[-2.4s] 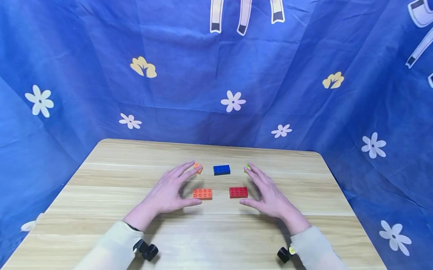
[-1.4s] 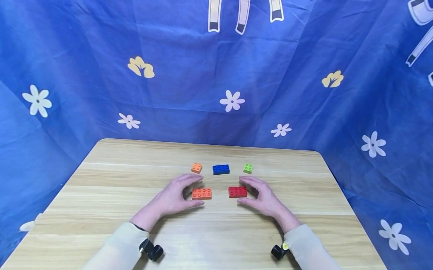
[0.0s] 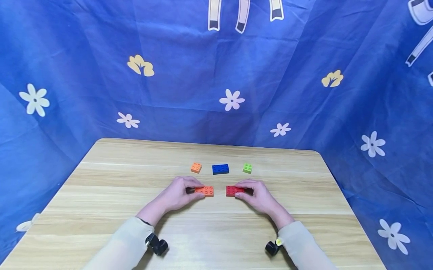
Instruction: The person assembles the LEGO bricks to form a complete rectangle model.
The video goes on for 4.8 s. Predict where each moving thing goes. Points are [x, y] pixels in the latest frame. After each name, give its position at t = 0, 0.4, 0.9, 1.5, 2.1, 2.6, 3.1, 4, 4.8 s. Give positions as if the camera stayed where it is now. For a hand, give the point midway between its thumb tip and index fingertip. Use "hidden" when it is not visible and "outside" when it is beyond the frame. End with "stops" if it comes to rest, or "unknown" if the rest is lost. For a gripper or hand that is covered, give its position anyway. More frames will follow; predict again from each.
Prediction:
right hand: [223, 192] [220, 192] [218, 191] [215, 191] [215, 192] [217, 184] [215, 172] [209, 170] [212, 170]

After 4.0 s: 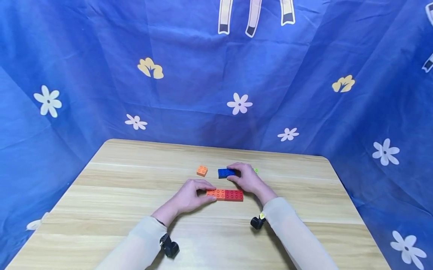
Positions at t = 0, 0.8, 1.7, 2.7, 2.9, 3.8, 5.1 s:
long blue LEGO brick: [227, 173] [230, 174] [228, 184] [225, 190] stops
right hand: [215, 173] [218, 174] [217, 184] [214, 192] stops

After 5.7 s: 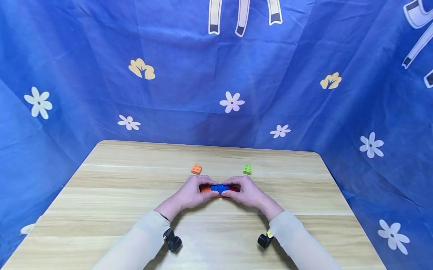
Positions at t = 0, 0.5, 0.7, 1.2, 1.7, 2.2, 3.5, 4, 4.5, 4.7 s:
small lime green LEGO brick: [248, 170] [248, 170] [248, 170] [248, 170] [248, 169] [247, 170] [238, 180] [235, 186] stops
right hand: [210, 190] [219, 183] [225, 178] [234, 170] [235, 169] [234, 171] [225, 181] [222, 187] stops

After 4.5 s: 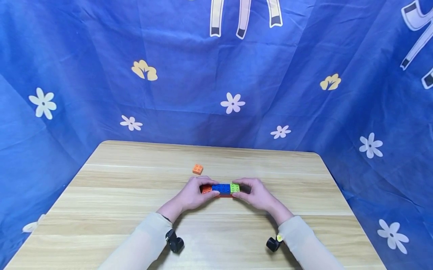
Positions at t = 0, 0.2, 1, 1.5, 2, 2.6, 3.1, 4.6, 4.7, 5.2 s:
small light orange LEGO brick: [198, 169] [198, 169] [198, 169] [198, 169] [198, 169] [198, 169] [198, 169] [197, 171] [197, 172] [199, 177]
left hand: [208, 190] [208, 189] [209, 189] [209, 189] [206, 185] [196, 174] [191, 170] [188, 172] [188, 173] [191, 178]

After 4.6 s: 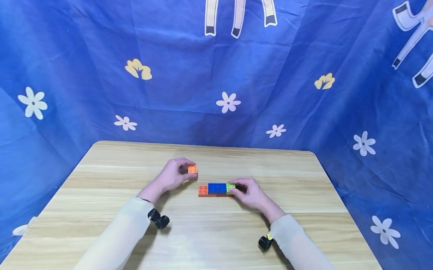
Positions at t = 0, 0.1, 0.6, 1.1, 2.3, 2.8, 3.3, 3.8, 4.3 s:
small light orange LEGO brick: [193, 170] [192, 171] [195, 176] [202, 184] [204, 188] [204, 189] [203, 185] stops
left hand: [184, 171] [184, 172] [187, 177] [193, 186] [196, 192] [196, 191] [196, 186] [195, 183] [194, 187]

